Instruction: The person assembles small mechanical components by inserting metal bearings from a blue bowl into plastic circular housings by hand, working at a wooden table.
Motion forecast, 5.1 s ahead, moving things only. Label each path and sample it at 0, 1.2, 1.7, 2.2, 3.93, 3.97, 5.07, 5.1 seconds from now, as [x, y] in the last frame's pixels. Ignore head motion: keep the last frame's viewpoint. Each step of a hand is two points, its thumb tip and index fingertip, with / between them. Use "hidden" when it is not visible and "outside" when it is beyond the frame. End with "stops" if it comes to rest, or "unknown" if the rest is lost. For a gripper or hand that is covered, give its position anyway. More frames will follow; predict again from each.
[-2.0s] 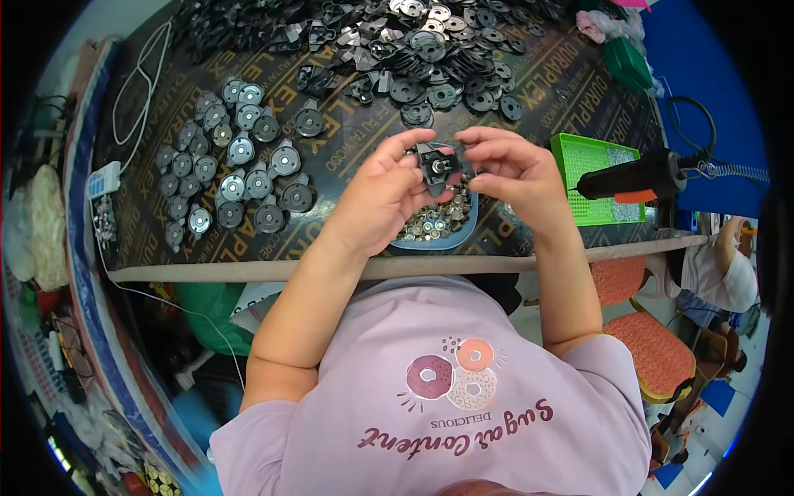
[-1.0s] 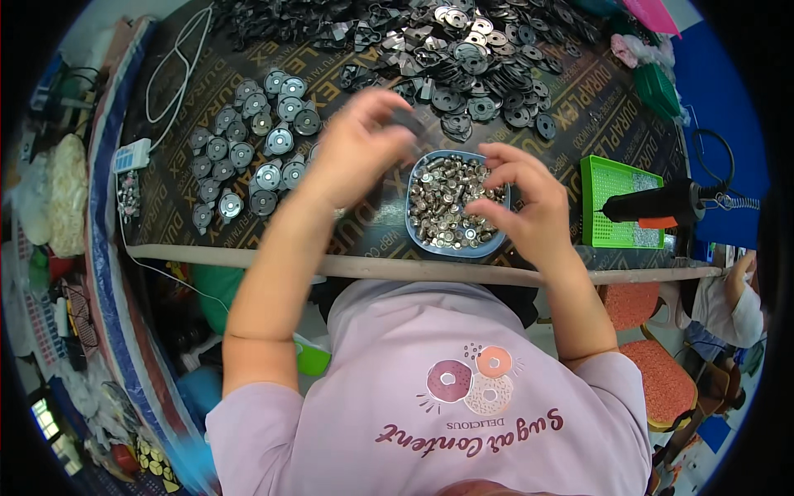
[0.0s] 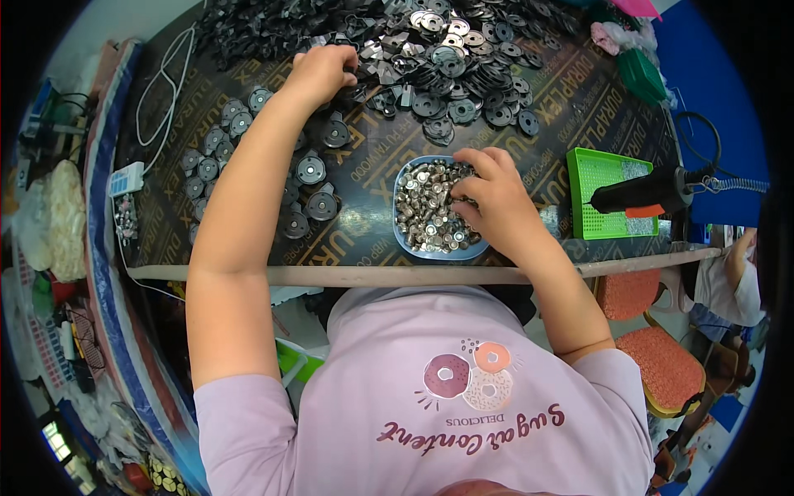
black plastic housing base: [351, 71] [440, 158] [435, 160] [441, 166] [427, 184] [429, 184] [446, 184] [446, 184]
small metal bearing: hidden [461, 178] [451, 182] [447, 171] [428, 184] [429, 184] hidden hidden
left hand: [351, 78]/[349, 66] [446, 185]/[448, 180] [443, 187]/[443, 184] [439, 181]/[435, 137] [416, 182]/[420, 155] [417, 182]/[421, 155] [437, 188]/[445, 157] [438, 188]/[445, 157]
right hand: [463, 208]/[461, 191] [471, 175]/[460, 180] [463, 182]/[456, 181] [460, 168]/[459, 165] [522, 162]/[503, 148] [524, 163]/[507, 145] [463, 192]/[464, 166] [463, 189]/[466, 163]

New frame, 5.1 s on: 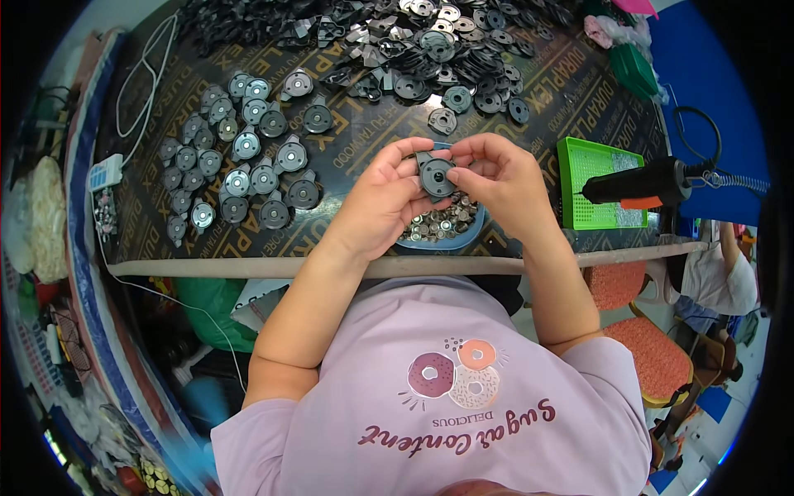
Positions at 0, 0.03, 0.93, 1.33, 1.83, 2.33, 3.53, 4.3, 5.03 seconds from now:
black plastic disc cover: [438, 177] [440, 178] [507, 155] [507, 155] [507, 155] hidden hidden hidden [505, 159]
small metal bearing: hidden hidden hidden [477, 156] [447, 166] [445, 162] [431, 162] [437, 164] [428, 168]
left hand: [423, 175]/[431, 143] [424, 175]/[431, 143] [439, 196]/[465, 166] [428, 178]/[438, 163] [438, 171]/[442, 167] [429, 173]/[431, 152] [427, 175]/[426, 139] [426, 173]/[427, 136] [417, 172]/[418, 140]
right hand: [449, 180]/[451, 153] [450, 177]/[453, 150] [466, 168]/[439, 153] [475, 160]/[470, 117] [452, 170]/[448, 120] [453, 165]/[450, 158] [440, 170]/[445, 157] [447, 163]/[448, 162] [505, 167]/[504, 143]

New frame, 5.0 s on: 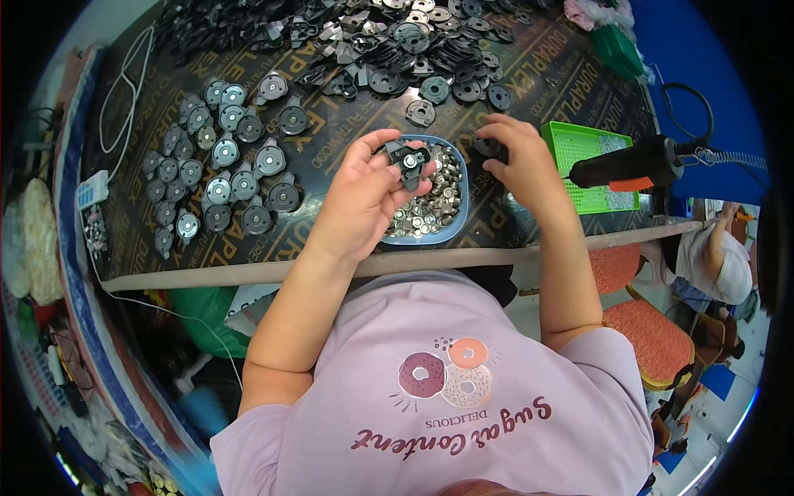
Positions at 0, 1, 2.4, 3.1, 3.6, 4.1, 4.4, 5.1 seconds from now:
black plastic housing base: [408, 162] [416, 172] [414, 173] [384, 159] [323, 147] [324, 140] [324, 140] hidden
black plastic disc cover: [489, 148] [486, 142] [427, 172] [392, 160] [326, 148] [324, 141] [323, 142] hidden
black and orange electric screwdriver: [625, 165] [625, 165] [625, 165] [625, 165] [623, 130] [624, 149] stops
left hand: [398, 166]/[398, 133] [402, 175]/[407, 141] [412, 182]/[417, 140] [388, 160]/[384, 129] [321, 142]/[321, 121] [319, 136]/[316, 118] [319, 136]/[314, 117] [354, 114]/[353, 90]
right hand: [490, 156]/[487, 131] [488, 138]/[490, 128] [441, 195]/[429, 165] [456, 194]/[469, 174] [577, 123]/[602, 104] [592, 142]/[615, 130] [579, 153]/[605, 135] [474, 207]/[490, 180]

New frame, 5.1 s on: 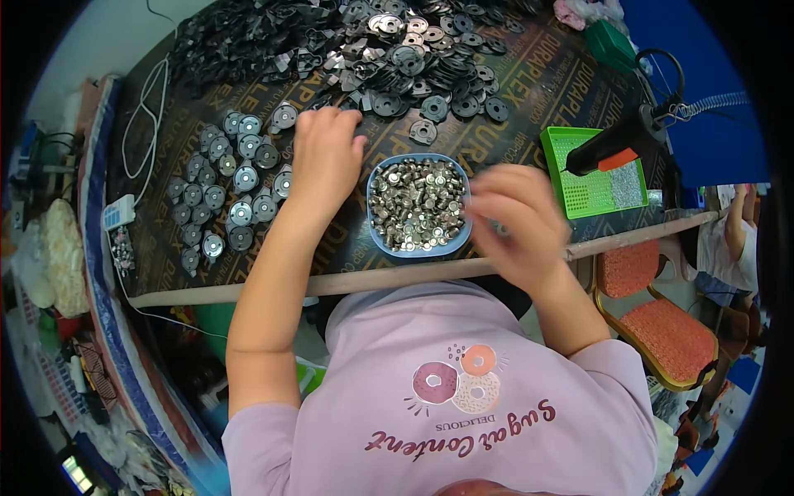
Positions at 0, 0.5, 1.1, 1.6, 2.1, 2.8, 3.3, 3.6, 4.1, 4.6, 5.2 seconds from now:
black plastic housing base: hidden hidden hidden [337, 151] [355, 182] [413, 174] [409, 159] [379, 174] [403, 192] [396, 187] [387, 191]
small metal bearing: hidden hidden hidden hidden hidden hidden hidden hidden [410, 190] [405, 189] [387, 191]
left hand: [357, 139]/[354, 117] [391, 134]/[394, 123] [339, 115]/[335, 108] [367, 159]/[347, 132] [362, 190]/[351, 158] [405, 192]/[396, 163] [420, 167]/[410, 148] [389, 176]/[384, 147] [400, 199]/[399, 163] [399, 199]/[396, 162] [378, 188]/[377, 164]
right hand: [470, 217]/[479, 190] [429, 201]/[426, 196] [417, 130]/[413, 124] [426, 202]/[418, 189] [426, 198]/[423, 189] [455, 232]/[438, 204] [447, 217]/[438, 208] [441, 232]/[436, 227] [419, 188]/[415, 188] [408, 188]/[410, 190] [436, 135]/[425, 128]

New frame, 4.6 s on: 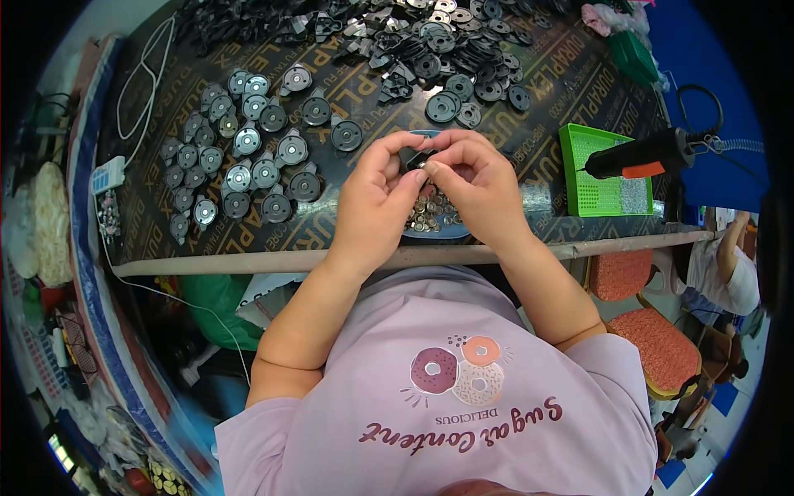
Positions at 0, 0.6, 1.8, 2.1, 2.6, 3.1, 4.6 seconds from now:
black plastic housing base: [417, 161] [405, 165] [416, 172] [409, 169] [242, 234] [219, 229] [220, 229]
black plastic disc cover: [442, 108] [438, 105] [426, 172] [422, 172] [246, 236] [220, 230] [222, 230]
small metal bearing: [424, 165] [404, 165] hidden hidden hidden hidden hidden
left hand: [419, 174]/[420, 136] [396, 161]/[396, 136] [412, 182]/[421, 141] [415, 183]/[412, 142] [247, 235]/[239, 212] [216, 227]/[201, 219] [408, 177]/[421, 170]
right hand: [429, 165]/[430, 167] [457, 115]/[448, 106] [434, 197]/[426, 158] [423, 200]/[419, 160] [463, 184]/[460, 152] [454, 108]/[442, 97] [445, 194]/[443, 190]

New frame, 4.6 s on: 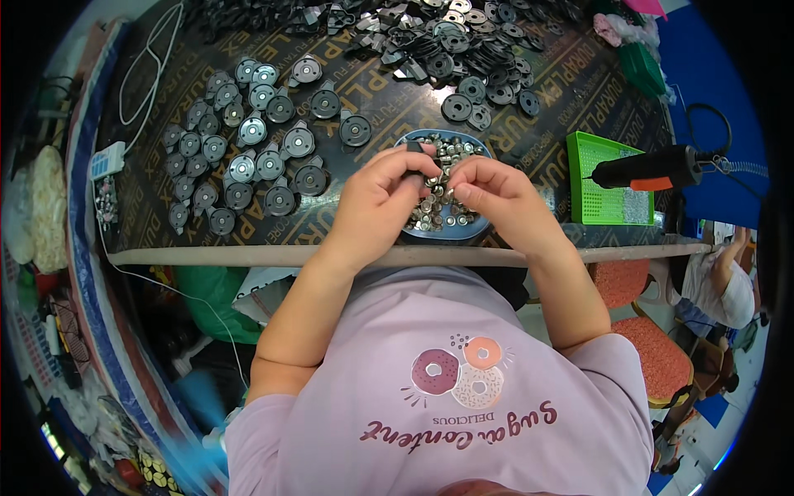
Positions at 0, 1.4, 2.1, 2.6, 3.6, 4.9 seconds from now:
black plastic housing base: [417, 164] [431, 139] [445, 160] [440, 156] [414, 160] [427, 167]
black plastic disc cover: [457, 108] [457, 108] [457, 108] [457, 108] [459, 87] [437, 168]
small metal bearing: [450, 191] [450, 162] [459, 176] [447, 161] [414, 159] hidden
left hand: [417, 175]/[431, 169] [439, 168]/[442, 160] [438, 176]/[446, 161] [445, 177]/[440, 126] [410, 158]/[408, 130] [427, 181]/[436, 136]
right hand: [453, 194]/[451, 190] [458, 155]/[444, 154] [466, 179]/[462, 175] [453, 162]/[458, 159] [472, 95]/[468, 92] [462, 190]/[459, 182]

